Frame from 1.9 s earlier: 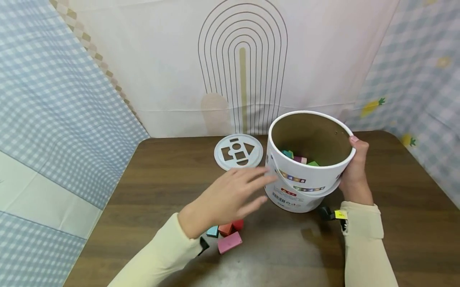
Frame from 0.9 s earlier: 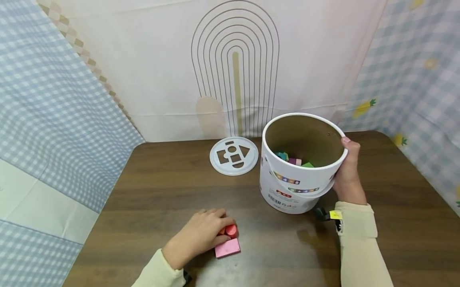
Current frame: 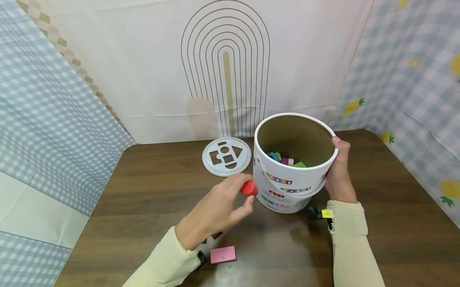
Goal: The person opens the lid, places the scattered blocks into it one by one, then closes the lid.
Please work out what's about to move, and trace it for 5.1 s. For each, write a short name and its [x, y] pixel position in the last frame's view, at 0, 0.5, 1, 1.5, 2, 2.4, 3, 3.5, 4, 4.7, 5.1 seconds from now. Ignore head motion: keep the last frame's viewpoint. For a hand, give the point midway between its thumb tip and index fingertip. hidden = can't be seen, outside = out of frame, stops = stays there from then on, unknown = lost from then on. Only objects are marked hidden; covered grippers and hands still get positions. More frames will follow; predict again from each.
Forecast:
red cylinder block: [249, 189] [298, 146] [299, 162] [296, 160] stops
orange cube block: [216, 235] [216, 235] [216, 235] [216, 235] [216, 235] [216, 235] [216, 235] [214, 229] [215, 222] [261, 153] [300, 141]
left hand: [253, 190] [302, 152] [299, 166] [281, 161] [300, 147] [300, 145] [226, 213] [221, 230] [224, 221] [270, 153] [306, 142]

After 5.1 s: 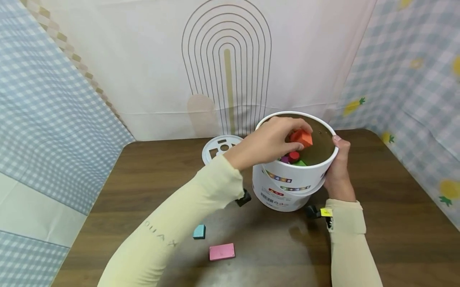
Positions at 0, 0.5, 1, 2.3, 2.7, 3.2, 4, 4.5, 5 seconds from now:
teal cube block: [199, 232] [199, 232] [199, 232] [199, 232] [199, 230] [200, 233] [222, 212] [284, 152] [292, 138]
left hand: [307, 141] [293, 165] unknown

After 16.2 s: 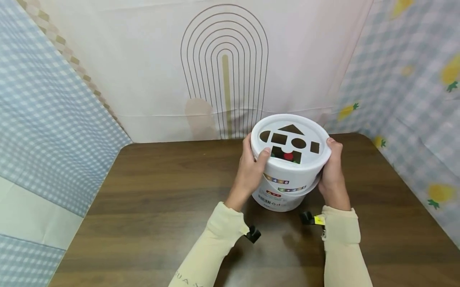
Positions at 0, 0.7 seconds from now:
white shape-sorter lid: [290, 141] [248, 123]
white toy bucket: [287, 167] [248, 148]
left hand: [262, 139] [224, 124]
right hand: [320, 136] [281, 117]

